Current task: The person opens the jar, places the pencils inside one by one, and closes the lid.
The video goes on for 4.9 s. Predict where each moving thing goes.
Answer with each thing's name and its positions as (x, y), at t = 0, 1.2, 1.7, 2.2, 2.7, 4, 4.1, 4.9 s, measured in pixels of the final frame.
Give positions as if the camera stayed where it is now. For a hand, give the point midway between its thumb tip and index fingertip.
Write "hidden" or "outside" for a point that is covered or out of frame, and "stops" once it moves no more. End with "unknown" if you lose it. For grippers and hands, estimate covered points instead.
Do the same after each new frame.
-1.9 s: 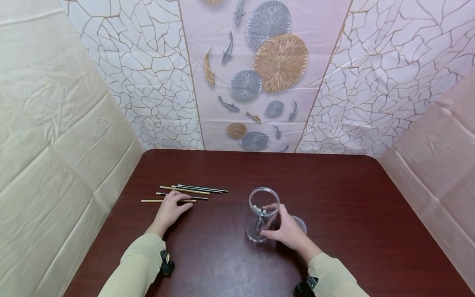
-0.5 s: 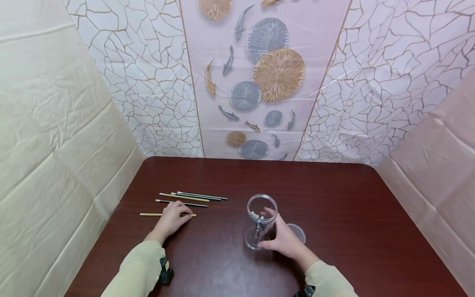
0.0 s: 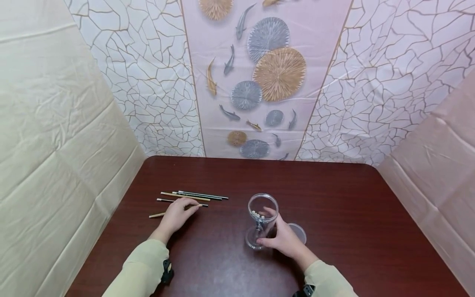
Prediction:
yellow pencil: (176, 211) (213, 196) (220, 189) (223, 184) (234, 189) (259, 211) (258, 213) (262, 220)
left hand: (204, 206) (220, 179) (217, 172) (209, 167) (217, 175) (256, 207) (257, 209) (259, 206)

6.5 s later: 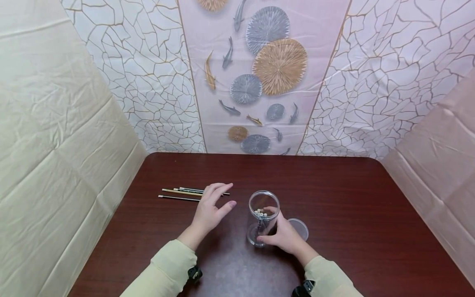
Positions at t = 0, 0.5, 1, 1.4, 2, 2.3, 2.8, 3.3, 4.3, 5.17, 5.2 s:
black pencil: (183, 199) (183, 199) (183, 199) (183, 199) (183, 199) (181, 203) (179, 211) (185, 209) (212, 192) (221, 186) (221, 186)
left hand: (238, 193) (236, 192) (225, 194) (217, 197) (212, 200) (212, 203) (214, 209) (218, 201) (219, 175) (207, 164) (206, 164)

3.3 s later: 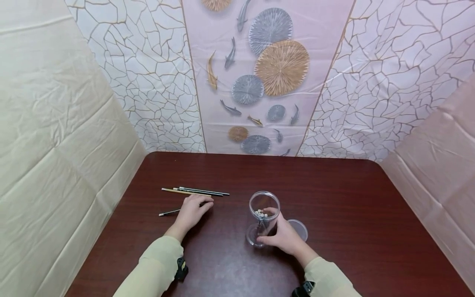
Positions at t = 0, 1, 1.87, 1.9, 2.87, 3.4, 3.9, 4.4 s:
black pencil: (186, 209) (213, 192) (224, 186) (224, 186) (240, 189) (254, 200) (258, 211) (257, 216)
left hand: (218, 201) (220, 175) (210, 164) (208, 163) (230, 175) (249, 190) (257, 198) (256, 199)

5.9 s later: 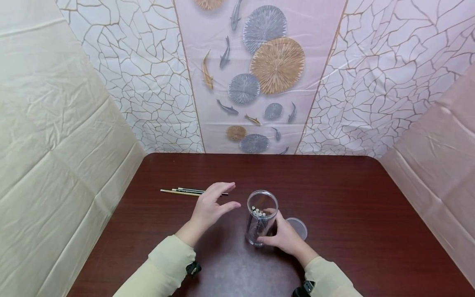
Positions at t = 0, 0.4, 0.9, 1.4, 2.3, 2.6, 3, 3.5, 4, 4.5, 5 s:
black pencil: (197, 192) (197, 192) (197, 192) (197, 192) (197, 192) (199, 194) (199, 201) (198, 206) (204, 187) (213, 179) (220, 177)
yellow pencil: (185, 193) (185, 193) (185, 193) (185, 193) (185, 193) (186, 195) (185, 203) (183, 211) stops
left hand: (242, 194) (229, 193) (217, 195) (215, 195) (214, 197) (215, 198) (216, 202) (216, 206) (215, 185) (221, 177) (224, 171)

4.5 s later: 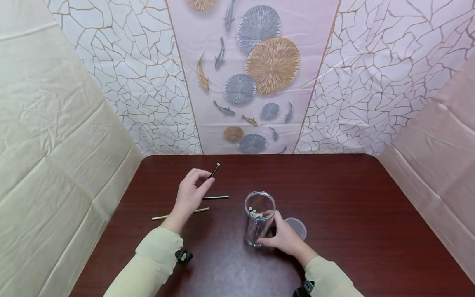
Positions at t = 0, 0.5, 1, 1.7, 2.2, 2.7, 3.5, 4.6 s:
black pencil: (208, 181) (213, 179) (217, 176) (226, 179) (242, 191) (248, 199) (250, 207) (255, 220)
left hand: (218, 178) (221, 172) (217, 169) (227, 172) (245, 183) (251, 190) (255, 195) (259, 202)

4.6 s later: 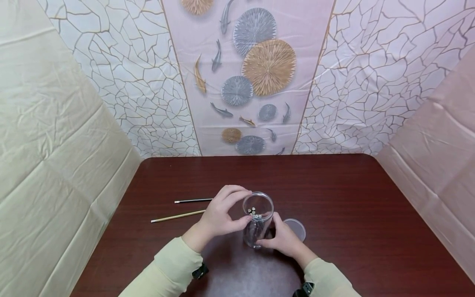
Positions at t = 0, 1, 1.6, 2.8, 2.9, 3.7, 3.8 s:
left hand: (256, 203) (247, 200) (241, 198) (216, 200) (214, 201) (209, 207) (208, 208)

